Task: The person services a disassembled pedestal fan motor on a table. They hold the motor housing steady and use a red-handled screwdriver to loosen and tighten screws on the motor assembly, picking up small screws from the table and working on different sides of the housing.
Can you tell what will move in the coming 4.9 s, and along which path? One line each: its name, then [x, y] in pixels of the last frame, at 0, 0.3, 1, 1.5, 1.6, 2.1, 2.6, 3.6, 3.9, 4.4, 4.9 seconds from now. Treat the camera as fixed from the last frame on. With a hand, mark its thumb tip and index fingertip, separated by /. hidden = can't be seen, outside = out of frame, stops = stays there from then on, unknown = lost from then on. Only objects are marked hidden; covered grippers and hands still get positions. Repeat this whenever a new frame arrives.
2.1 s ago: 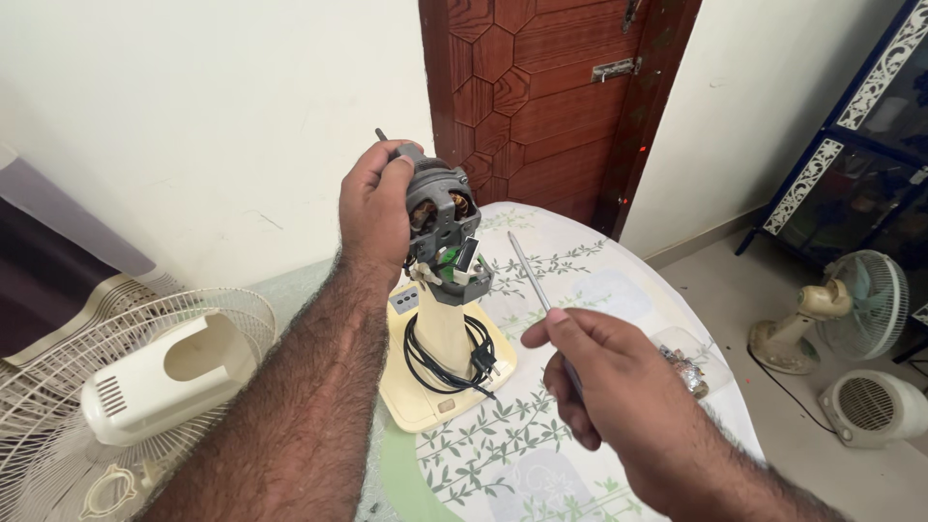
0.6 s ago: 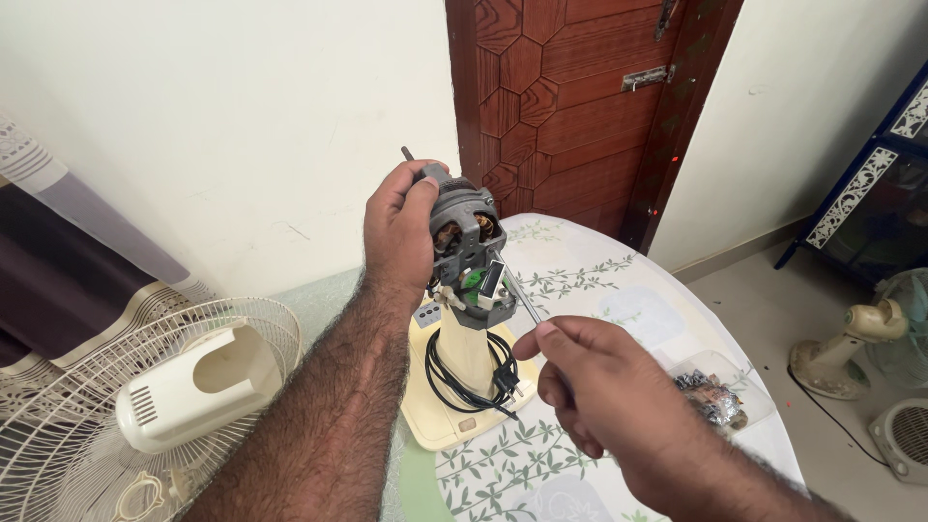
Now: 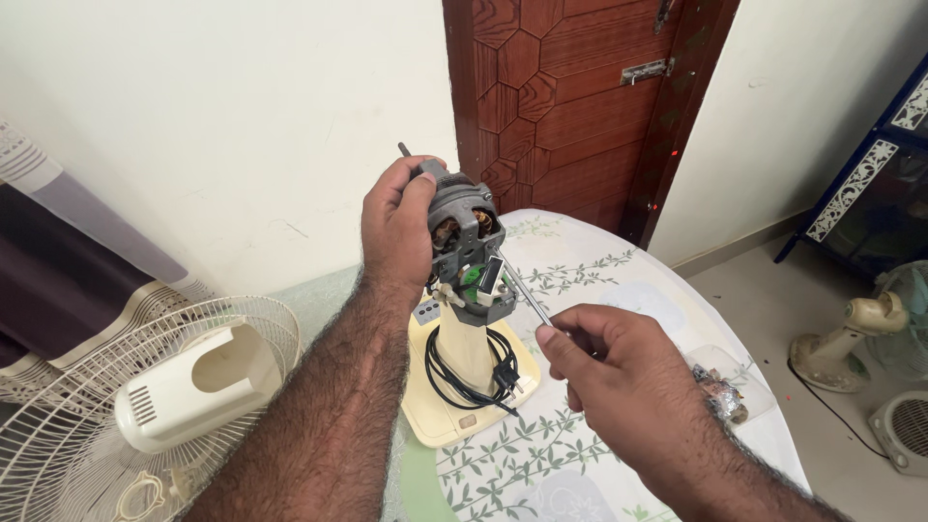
right hand: [550, 343]/[547, 365] [568, 313]/[535, 336] [572, 312]/[541, 332] [560, 333]/[552, 347] [564, 321]/[544, 339] [558, 322]/[555, 340] [579, 315]/[538, 336] [559, 327]/[539, 348] [558, 323]/[546, 352] [550, 327]/[534, 337] [551, 316]/[556, 356]

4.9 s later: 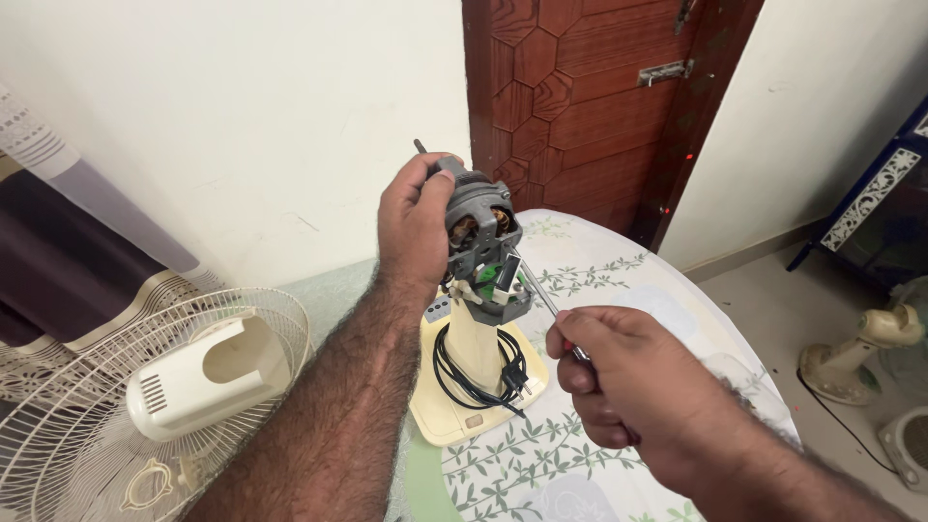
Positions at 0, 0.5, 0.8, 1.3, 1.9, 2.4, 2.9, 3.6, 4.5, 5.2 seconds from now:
red-handled screwdriver: [567, 329] [567, 314] [566, 322] [560, 311] [574, 317] [573, 330] [584, 381] [493, 492] outside [507, 465]
left hand: [445, 174]/[465, 169] [446, 178]/[465, 170] [447, 178]/[466, 170] [446, 182]/[466, 173] [448, 180]/[467, 168] [446, 176]/[459, 150] [390, 275]/[384, 257] outside outside [431, 359]/[435, 347]
right hand: [564, 319]/[568, 360] [573, 321]/[566, 360] [561, 304]/[578, 360] [566, 313]/[567, 366] [561, 299]/[580, 339] [558, 298]/[564, 353] [581, 370]/[567, 383] [475, 492]/[474, 498] [490, 521]/outside [491, 479]/[475, 472]

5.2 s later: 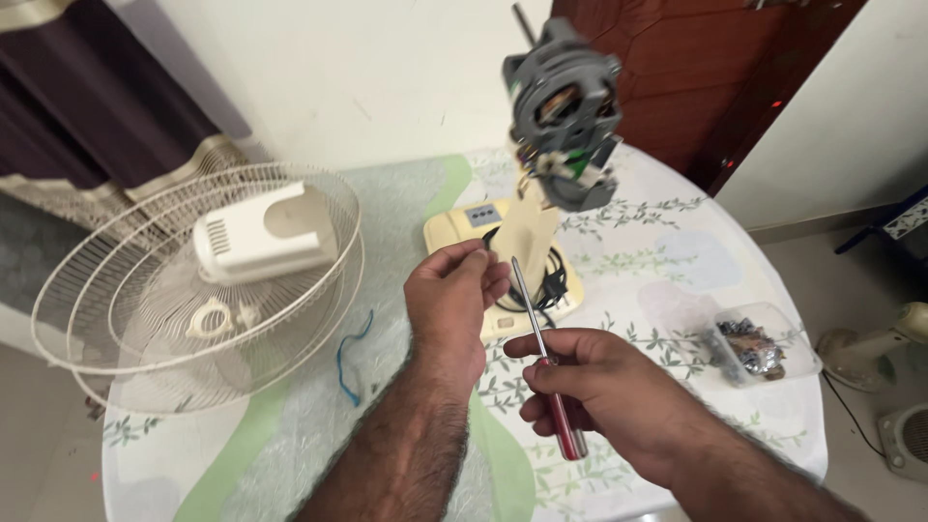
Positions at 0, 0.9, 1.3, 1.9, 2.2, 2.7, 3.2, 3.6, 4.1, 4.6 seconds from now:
red-handled screwdriver: [542, 357] [603, 332] [618, 334] [629, 347] [639, 339] [637, 258] [628, 246] [624, 250] [631, 245] [619, 251]
small metal screw: hidden [536, 240] [548, 243] [582, 259] [583, 248] [590, 164] [585, 158] stops
left hand: [479, 254]/[483, 245] [530, 238]/[535, 236] [544, 241]/[549, 240] [566, 253]/[570, 262] [572, 251]/[570, 255] [580, 242]/[582, 236] [585, 237]/[602, 231] [587, 223]/[599, 237] [600, 217]/[616, 233] [599, 217]/[607, 226]
right hand: [527, 364]/[509, 359] [597, 344]/[586, 341] [611, 342]/[590, 340] [602, 316]/[595, 261] [614, 305]/[594, 258] [619, 224]/[598, 184] [609, 209]/[589, 175] [602, 202]/[596, 206] [632, 166]/[613, 217] [647, 248]/[628, 266]

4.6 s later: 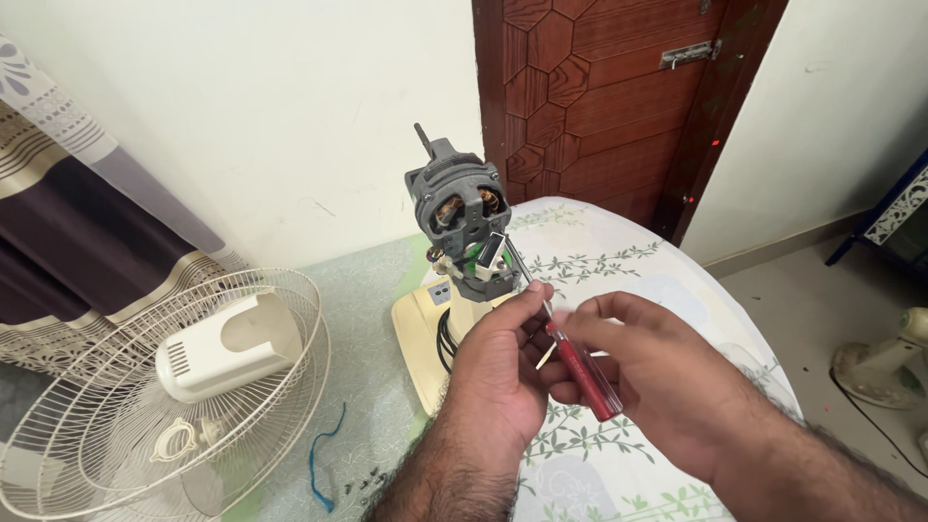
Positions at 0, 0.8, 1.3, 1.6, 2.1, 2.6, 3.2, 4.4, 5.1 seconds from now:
red-handled screwdriver: [552, 322] [571, 315] [572, 322] [563, 326] [557, 327] [558, 327] stops
left hand: [530, 291]/[542, 297] [546, 298]/[585, 295] [553, 310]/[585, 315] [560, 302]/[575, 326] [536, 312]/[577, 318] [557, 307]/[572, 337] [555, 285]/[556, 330] [571, 288]/[576, 324] [577, 302]/[569, 340]
right hand: [571, 319]/[563, 335] [610, 320]/[579, 317] [579, 335]/[569, 349] [587, 330]/[568, 372] [585, 337]/[563, 339] [580, 336]/[560, 385] [578, 346]/[562, 348] [599, 338]/[576, 359] [584, 332]/[574, 362]

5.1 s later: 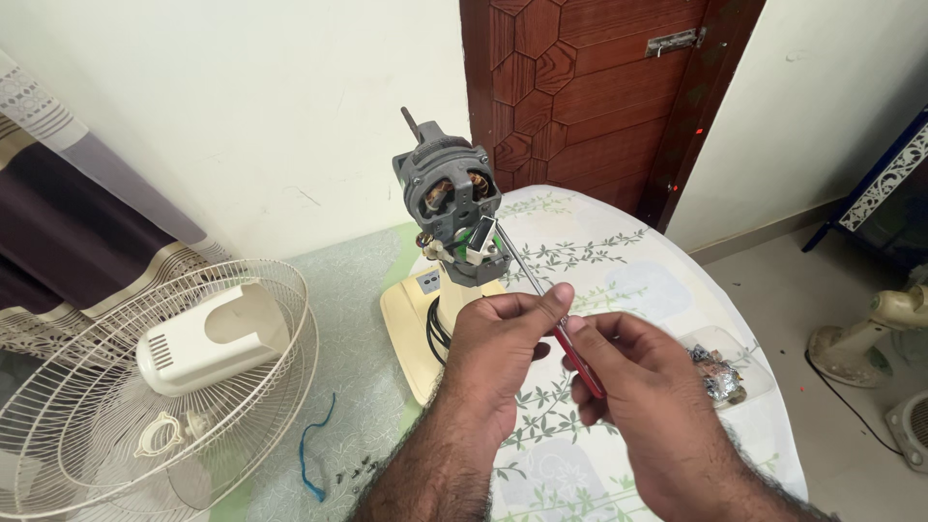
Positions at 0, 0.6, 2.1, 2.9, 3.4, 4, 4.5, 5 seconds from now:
left hand: [566, 287]/[559, 325] [550, 289]/[543, 331] [540, 289]/[561, 291] [545, 277]/[572, 294] [562, 284]/[544, 315] [552, 272]/[548, 310] [551, 292]/[571, 301] [564, 293]/[564, 316]
right hand: [574, 317]/[564, 347] [581, 329]/[564, 342] [584, 330]/[559, 349] [577, 318]/[553, 339] [597, 310]/[569, 361] [567, 325]/[563, 340] [579, 325]/[556, 342] [589, 309]/[563, 354]

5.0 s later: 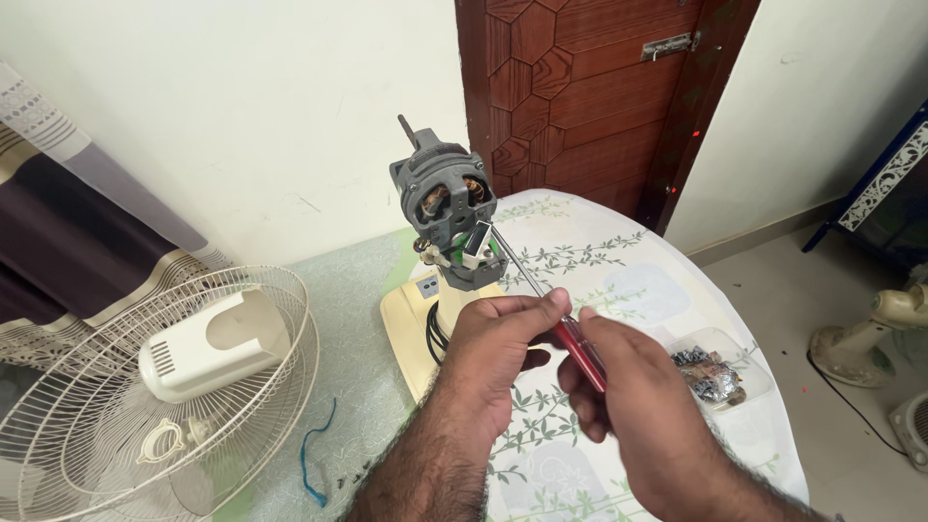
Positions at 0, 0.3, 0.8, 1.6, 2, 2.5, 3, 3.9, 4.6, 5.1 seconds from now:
left hand: [561, 296]/[562, 318] [574, 288]/[546, 325] [535, 291]/[570, 304] [571, 290]/[553, 323] [541, 285]/[528, 318] [367, 191]/[371, 206] [473, 144]/[454, 154] stops
right hand: [586, 311]/[561, 356] [552, 338]/[552, 358] [575, 329]/[551, 351] [557, 340]/[559, 363] [578, 322]/[550, 348] [546, 314]/[562, 349] [561, 306]/[543, 330] [545, 303]/[542, 339] [543, 302]/[544, 338] [564, 284]/[535, 316]

